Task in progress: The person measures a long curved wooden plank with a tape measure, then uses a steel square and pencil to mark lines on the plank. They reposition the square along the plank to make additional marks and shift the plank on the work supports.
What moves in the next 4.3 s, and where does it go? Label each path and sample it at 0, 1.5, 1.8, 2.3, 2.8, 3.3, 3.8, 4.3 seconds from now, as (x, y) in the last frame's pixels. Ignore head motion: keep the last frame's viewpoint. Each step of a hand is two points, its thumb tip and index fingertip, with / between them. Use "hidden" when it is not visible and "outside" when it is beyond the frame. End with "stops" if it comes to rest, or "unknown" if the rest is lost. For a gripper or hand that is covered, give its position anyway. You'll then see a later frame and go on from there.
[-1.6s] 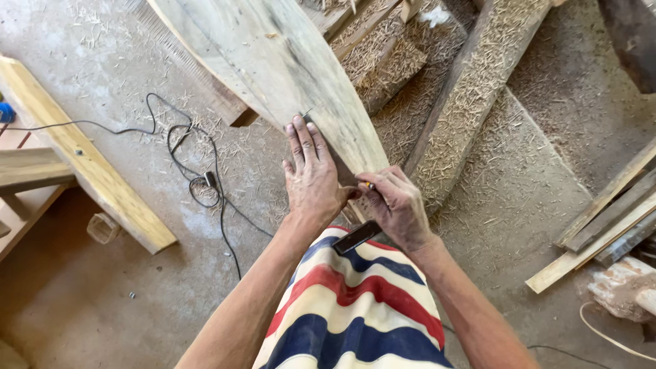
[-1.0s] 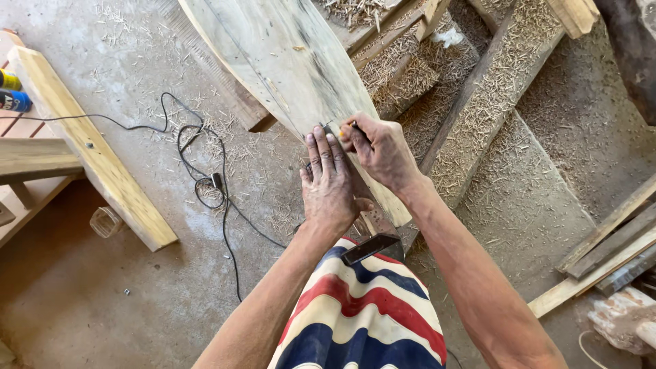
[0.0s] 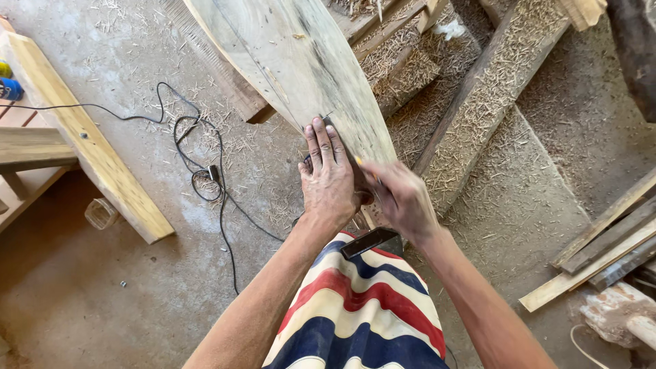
steel try square with dark handle: (361, 184) (369, 211) (369, 200) (345, 199) (225, 257) (114, 242) (153, 158) outside
short yellow pencil: (362, 164) (348, 140) (362, 190) (379, 253) (254, 259) (346, 263) (318, 234) (284, 247)
left hand: (368, 196)/(326, 125) (369, 200)/(326, 128) (375, 202)/(325, 127) (357, 212)/(308, 148) (224, 221)/(245, 232) (173, 221)/(184, 234) (180, 155)/(173, 159) (218, 33)/(216, 8)
right hand: (372, 178)/(365, 162) (355, 152)/(349, 138) (414, 268)/(413, 257) (358, 246)/(359, 253) (243, 270)/(257, 258) (340, 253)/(345, 256) (310, 219)/(309, 229) (290, 233)/(285, 226)

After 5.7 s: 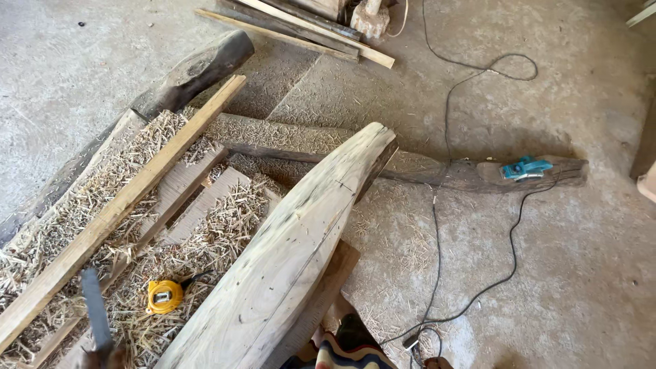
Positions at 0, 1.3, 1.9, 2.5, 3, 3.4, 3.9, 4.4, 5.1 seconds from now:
long curved wooden plank: (261, 277) (316, 205) (314, 218) (314, 230) (307, 239) (293, 262) (287, 270) (282, 280) (237, 312)
steel try square with dark handle: (97, 313) (114, 320) stops
left hand: (112, 329)/(108, 339) (334, 165)/(322, 165) (336, 163)/(322, 166) (319, 173)/(311, 182) (322, 169)/(319, 190) (322, 188)/(307, 205) (330, 189)/(329, 213) (320, 189)/(319, 205) (333, 174)/(333, 193)
right hand: (417, 328)/(408, 334) (376, 167)/(369, 169) (381, 179)/(370, 183) (386, 152)/(370, 161) (385, 160)/(371, 160) (386, 159)/(375, 156) (393, 156)/(385, 160) (394, 149)/(393, 158) (396, 143)/(395, 155)

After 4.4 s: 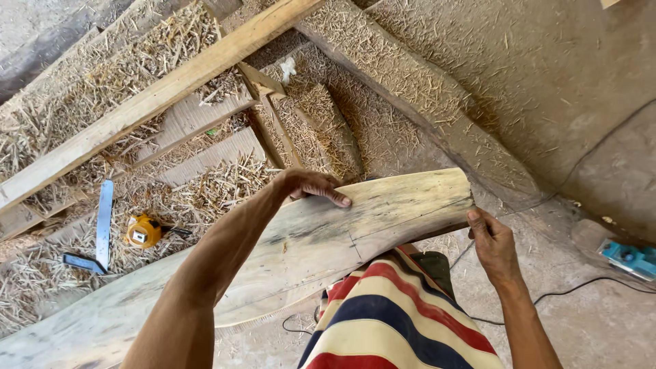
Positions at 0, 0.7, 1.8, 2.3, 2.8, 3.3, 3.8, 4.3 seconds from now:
long curved wooden plank: (256, 272) (197, 288) (197, 297) (197, 297) (215, 297) (201, 311) (209, 305) (177, 325)
short yellow pencil: hidden hidden (402, 197) (287, 197) (279, 204) (269, 200) stops
left hand: (347, 205)/(346, 198) (370, 202)/(368, 198) (360, 211)/(361, 184) (286, 203)/(287, 205) (280, 212)/(276, 215) (273, 206)/(270, 209) (273, 206)/(269, 208) (271, 205)/(270, 202)
right hand: (471, 214)/(465, 211) (479, 209)/(472, 207) (421, 193)/(416, 188) (475, 152)/(481, 142) (466, 168)/(454, 163) (458, 156)/(457, 166) (460, 156)/(449, 153) (459, 151)/(450, 152)

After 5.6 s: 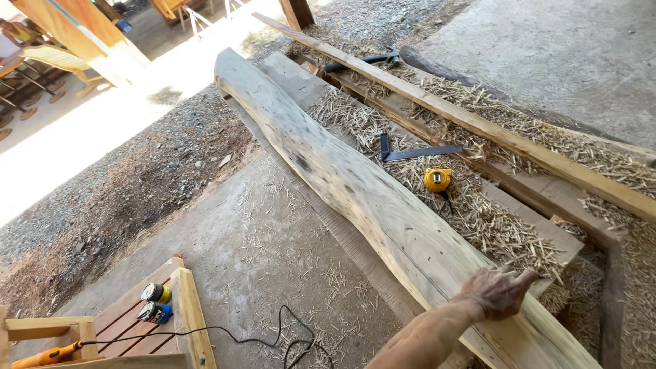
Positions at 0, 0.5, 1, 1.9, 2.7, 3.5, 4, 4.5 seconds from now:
long curved wooden plank: (364, 200) (363, 193) (392, 213) (447, 266) (442, 265) (444, 274) (442, 268) (444, 267)
left hand: (532, 281)/(539, 280) (531, 281)/(525, 284) (512, 294)/(520, 284) (519, 296)/(509, 293) (518, 293)/(509, 291) (526, 294)/(515, 288) stops

